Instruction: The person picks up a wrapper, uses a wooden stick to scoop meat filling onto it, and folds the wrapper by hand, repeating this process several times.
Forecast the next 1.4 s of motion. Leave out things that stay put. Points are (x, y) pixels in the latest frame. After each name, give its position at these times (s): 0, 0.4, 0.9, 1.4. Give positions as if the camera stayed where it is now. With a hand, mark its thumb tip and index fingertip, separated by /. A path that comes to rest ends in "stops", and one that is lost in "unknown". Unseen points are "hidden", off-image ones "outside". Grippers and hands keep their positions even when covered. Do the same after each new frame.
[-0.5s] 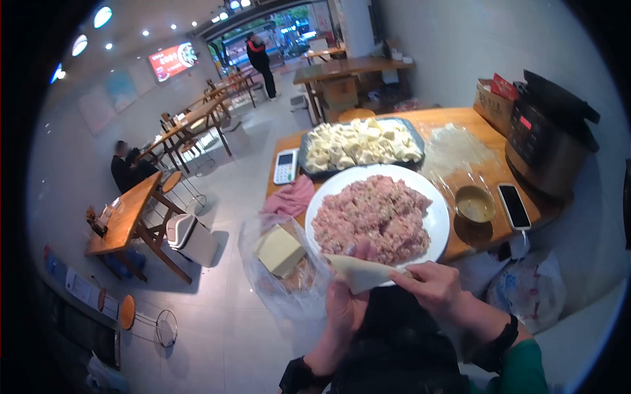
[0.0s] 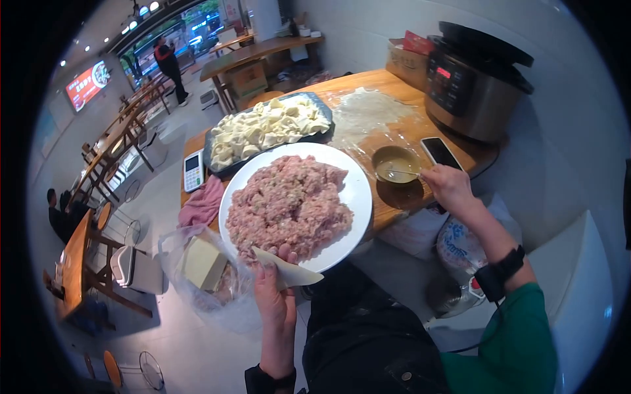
pale dumpling wrapper: (288, 271) (307, 273) (303, 271) (308, 296)
flat wooden stick: (410, 173) (343, 227) (321, 251) (290, 300)
left hand: (269, 263)/(273, 249) (296, 261)/(301, 249) (279, 266)/(281, 250) (302, 288)/(301, 275)
right hand: (428, 181)/(425, 175) (371, 231)/(369, 232) (318, 283)/(318, 269) (313, 276)/(306, 271)

